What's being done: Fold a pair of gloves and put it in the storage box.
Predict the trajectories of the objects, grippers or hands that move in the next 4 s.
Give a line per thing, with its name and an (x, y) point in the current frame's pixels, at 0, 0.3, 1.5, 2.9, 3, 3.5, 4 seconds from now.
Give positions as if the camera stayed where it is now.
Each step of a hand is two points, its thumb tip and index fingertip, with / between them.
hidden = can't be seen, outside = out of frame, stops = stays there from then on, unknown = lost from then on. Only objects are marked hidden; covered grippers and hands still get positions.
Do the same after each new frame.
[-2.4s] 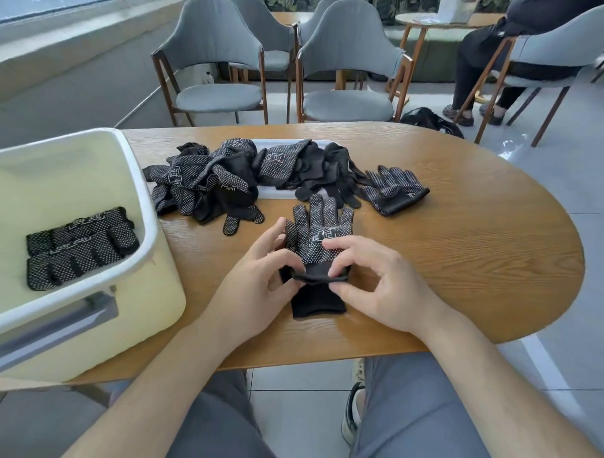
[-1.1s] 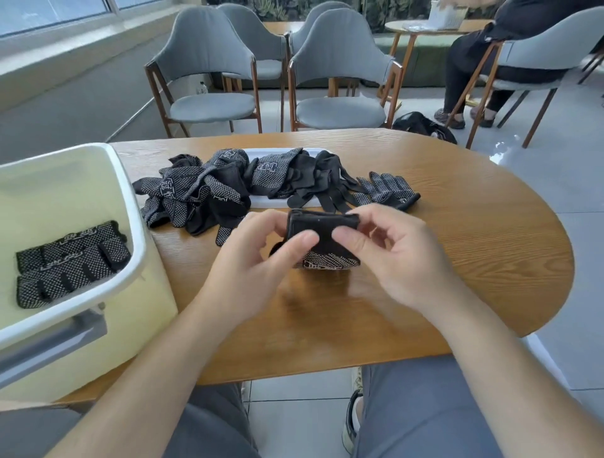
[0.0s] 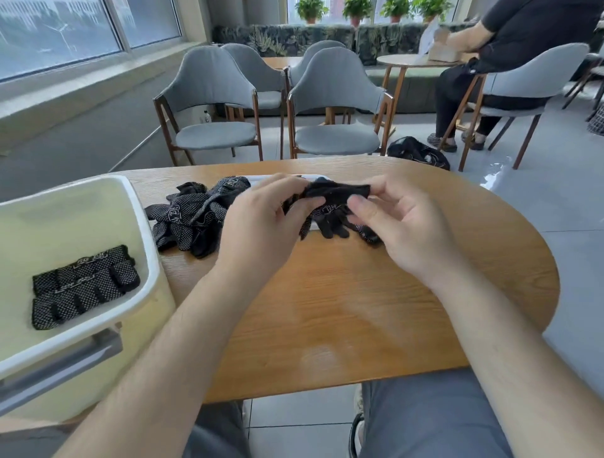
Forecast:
pair of black dotted gloves: (326, 196) (330, 265) (324, 295) (332, 287) (332, 286) (333, 287) (332, 292)
left hand: (314, 195)/(317, 191) (304, 303)/(317, 292) (288, 264)/(294, 259) (317, 279)/(309, 266) (316, 278)/(308, 265) (321, 282)/(319, 252) (322, 291)/(320, 260)
right hand: (354, 201)/(349, 197) (346, 305)/(342, 295) (296, 263)/(300, 257) (305, 244)/(310, 243) (308, 241)/(312, 243) (329, 229)/(329, 228) (324, 242)/(325, 241)

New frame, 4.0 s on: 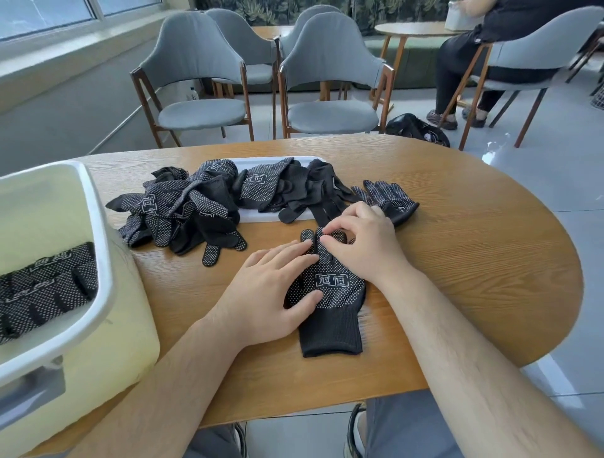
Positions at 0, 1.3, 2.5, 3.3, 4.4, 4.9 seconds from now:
left hand: (319, 292)/(317, 255) (339, 265)/(337, 241) (277, 259)/(283, 254) (294, 263)/(290, 254) (314, 267)/(315, 233) (316, 278)/(310, 269)
right hand: (321, 234)/(323, 232) (357, 224)/(353, 224) (359, 233)/(357, 228) (315, 330)/(319, 314) stops

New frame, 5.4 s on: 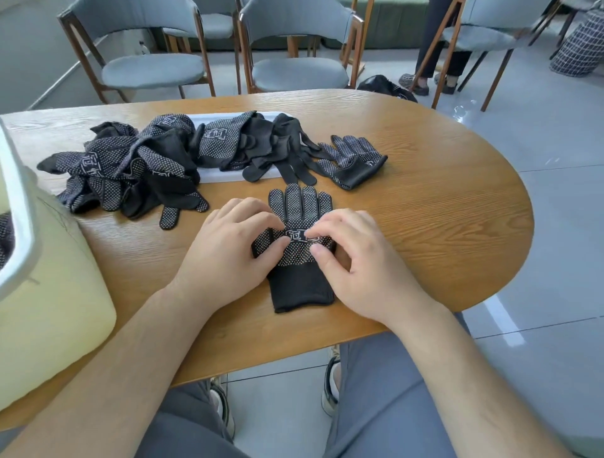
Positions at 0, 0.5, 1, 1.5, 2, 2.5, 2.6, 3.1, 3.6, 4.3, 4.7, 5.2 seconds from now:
pair of black dotted gloves: (299, 247) (301, 247) (299, 239) (302, 235) (300, 236) (297, 247) (297, 246) (299, 246) (302, 239) (291, 222) (300, 218) (255, 179)
left hand: (287, 239)/(279, 231) (304, 302)/(289, 281) (296, 278)/(283, 270) (291, 248)/(293, 226) (292, 270)/(290, 245) (285, 259)/(285, 246) (280, 253)/(284, 233) (294, 267)/(284, 249) (299, 252)/(293, 226) (274, 232)/(264, 236) (290, 202)/(294, 208) (243, 164)/(216, 118)
right hand: (316, 246)/(311, 237) (314, 257)/(311, 244) (314, 275)/(312, 265) (314, 250)/(308, 237) (318, 279)/(314, 246) (320, 257)/(311, 233) (316, 249)/(308, 233) (316, 258)/(308, 243) (311, 219)/(318, 227) (314, 210)/(314, 205) (322, 210)/(323, 201) (287, 169)/(292, 160)

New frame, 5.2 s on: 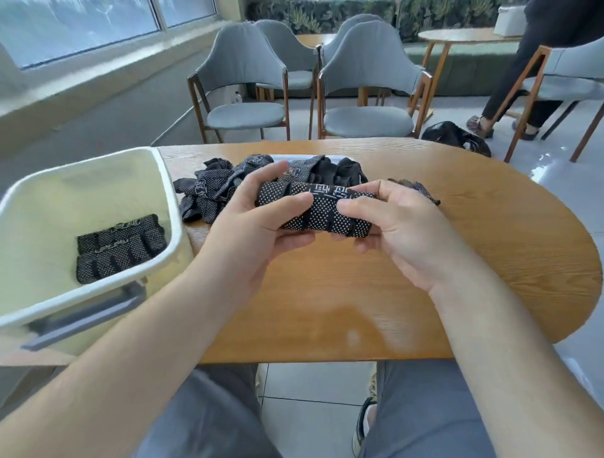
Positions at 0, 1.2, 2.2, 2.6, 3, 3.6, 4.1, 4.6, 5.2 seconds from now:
pair of black dotted gloves: (316, 208) (116, 252) (118, 267) (115, 279) (113, 276) (111, 272) stops
left hand: (309, 197)/(294, 164) (98, 238)/(100, 232) (101, 267)/(111, 255) unknown
right hand: (340, 203)/(345, 196) (119, 239)/(123, 232) (121, 261)/(118, 253) (120, 268)/(119, 262) unknown

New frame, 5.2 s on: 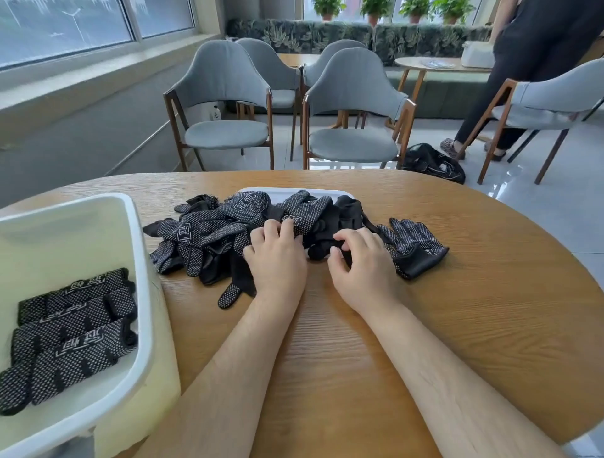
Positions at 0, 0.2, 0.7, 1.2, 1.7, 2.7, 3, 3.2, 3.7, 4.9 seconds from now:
black dotted glove: (300, 213) (307, 216) (312, 227) (317, 232) (336, 215) (388, 280) (387, 221) (367, 295) (362, 343) (362, 343)
black dotted glove: hidden hidden hidden hidden hidden hidden hidden (323, 233) (323, 233) (360, 231)
left hand: (298, 244)/(287, 230) (298, 244)/(290, 243) (305, 240)/(302, 242) (316, 244)/(317, 237) (320, 240)/(304, 229) (374, 227)/(370, 228) (367, 219)/(366, 211) (350, 323)/(346, 313) (320, 327)/(338, 324) (363, 203)/(334, 216)
right hand: (337, 251)/(338, 240) (335, 254)/(335, 244) (338, 252)/(337, 235) (322, 251)/(327, 243) (359, 180)/(367, 193) (390, 239)/(388, 198) (407, 209)/(404, 203) (385, 332)/(376, 317) (391, 361)/(374, 357) (379, 206)/(368, 209)

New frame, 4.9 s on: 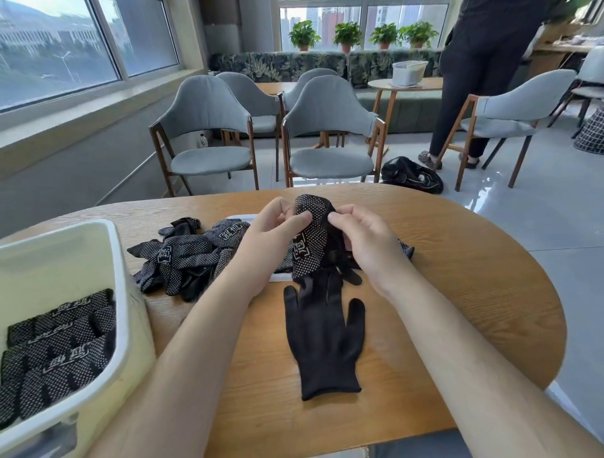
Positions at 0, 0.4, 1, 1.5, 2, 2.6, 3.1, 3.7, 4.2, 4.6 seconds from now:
black dotted glove: (324, 335) (324, 335) (324, 335) (324, 335) (324, 335) (333, 346) (329, 270) (331, 278) (327, 285) (322, 287)
black dotted glove: (310, 236) (308, 250) (312, 258) (330, 213) (320, 330) (326, 321) (330, 273) (331, 282) (326, 289) (322, 292)
left hand: (314, 212)/(291, 225) (305, 227)/(290, 226) (300, 218)/(302, 216) (305, 231)/(308, 223) (320, 375)/(322, 365) (322, 351)/(317, 343) (318, 228)/(318, 239) (315, 230)/(307, 233) (316, 236)/(312, 233) (313, 250)/(304, 256)
right hand: (330, 214)/(322, 218) (330, 224)/(330, 201) (332, 224)/(333, 223) (338, 232)/(335, 228) (347, 377)/(351, 372) (339, 358)/(338, 340) (344, 222)/(341, 227) (346, 227)/(340, 231) (348, 242)/(344, 242) (344, 240)/(338, 241)

